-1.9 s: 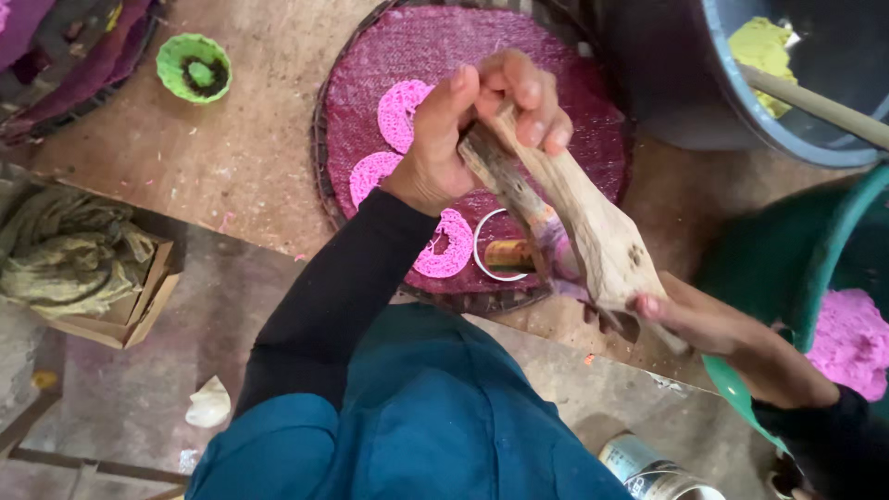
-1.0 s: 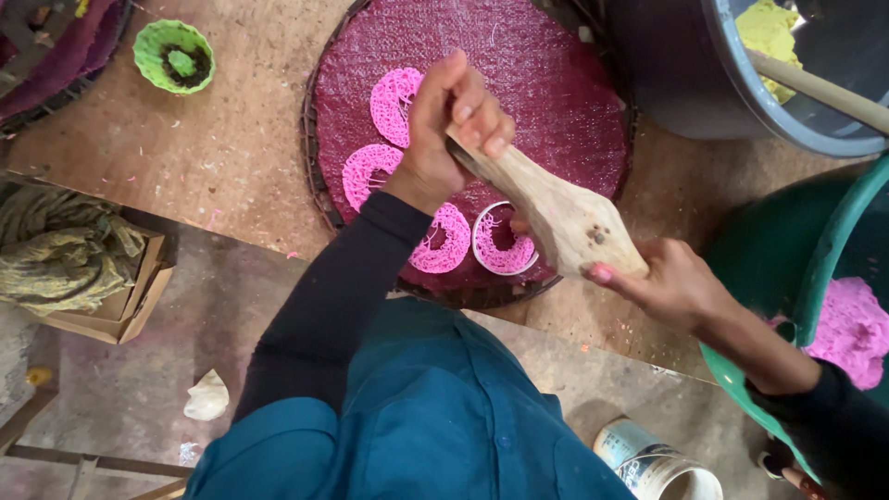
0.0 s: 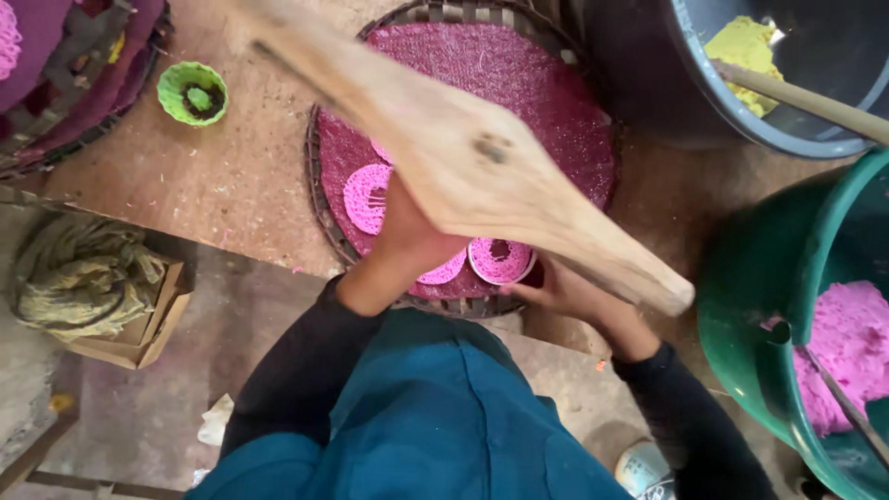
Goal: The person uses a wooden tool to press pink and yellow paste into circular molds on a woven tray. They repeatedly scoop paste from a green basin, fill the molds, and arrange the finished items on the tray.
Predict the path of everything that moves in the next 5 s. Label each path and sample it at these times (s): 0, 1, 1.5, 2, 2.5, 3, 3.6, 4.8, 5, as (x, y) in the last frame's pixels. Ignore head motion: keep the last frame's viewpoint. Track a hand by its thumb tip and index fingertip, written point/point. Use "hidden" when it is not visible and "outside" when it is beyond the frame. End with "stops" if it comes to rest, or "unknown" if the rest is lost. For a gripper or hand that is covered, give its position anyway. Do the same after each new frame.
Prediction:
wooden press handle with white plunger: (469, 164) (354, 164) (392, 214) (787, 317) outside outside outside outside outside
wooden press base with barrel: (583, 271) (333, 215) (218, 157) (610, 293) (694, 282) outside outside outside outside
white ring mold: (501, 257) (479, 164) (454, 160) stops
long thin paste knife: (840, 400) (840, 400) (840, 400) (840, 400) (887, 428) outside outside outside outside
left hand: (497, 212)/(482, 155) (406, 198)/(354, 133) (419, 280)/(414, 216) (561, 326)/(575, 292) (697, 357)/(726, 303) outside outside outside outside
right hand: (500, 288)/(508, 222) (465, 234)/(491, 152) (563, 200)/(561, 166) (694, 297)/(782, 263) outside (883, 384)/outside outside outside outside

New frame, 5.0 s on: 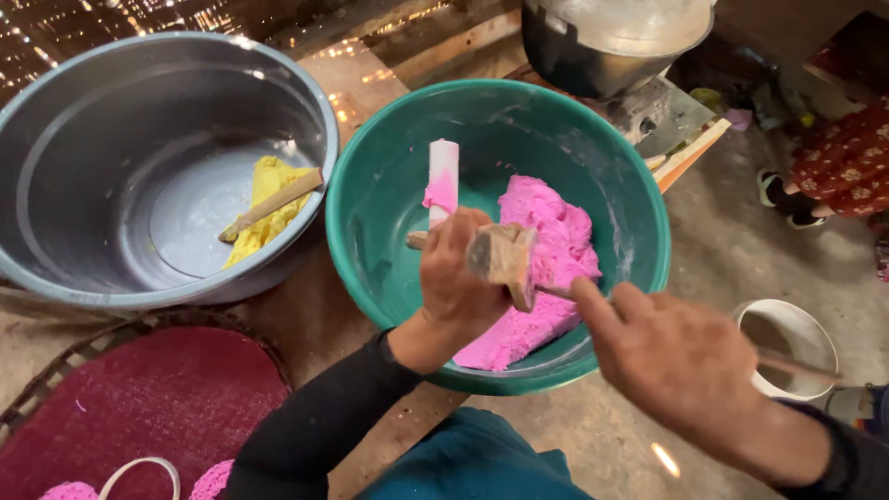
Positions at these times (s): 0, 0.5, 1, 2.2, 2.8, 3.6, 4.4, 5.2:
wooden press handle with white plunger: (442, 201) (422, 161) (292, 140) outside outside outside outside outside
wooden press base with barrel: (507, 261) (471, 226) (313, 216) outside outside outside outside outside
long thin paste knife: (667, 331) (610, 267) (610, 308) (553, 311) stops
left hand: (519, 252)/(511, 232) (497, 204)/(471, 179) (373, 211)/(332, 190) outside outside outside outside outside
right hand: (616, 328)/(590, 291) (649, 318)/(646, 295) (616, 359)/(608, 331) outside outside outside/(274, 479) outside outside

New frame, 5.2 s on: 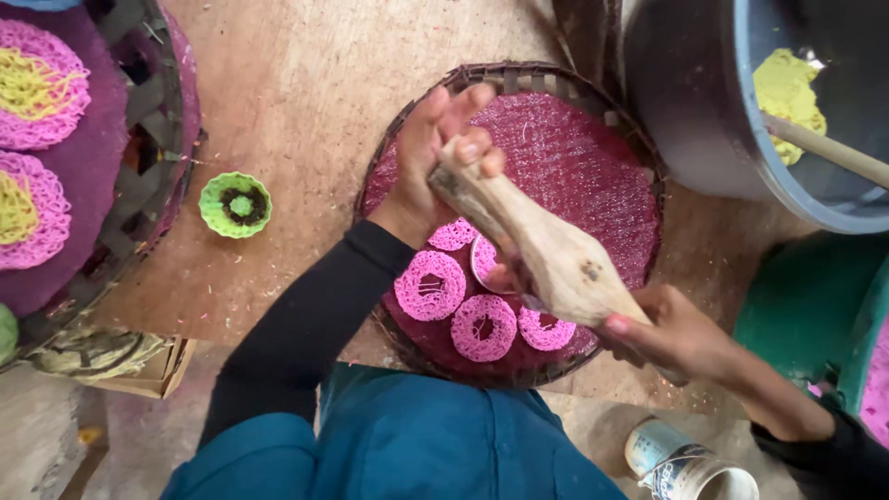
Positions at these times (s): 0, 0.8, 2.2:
wooden press handle with white plunger: (563, 264) (528, 227) (511, 181)
wooden press base with barrel: (517, 267) (448, 229) (453, 210)
left hand: (434, 83)/(480, 95) (518, 266)/(517, 203) (516, 241)/(510, 186)
right hand: (603, 323)/(607, 335) (533, 286)/(532, 257) (486, 292)/(531, 239)

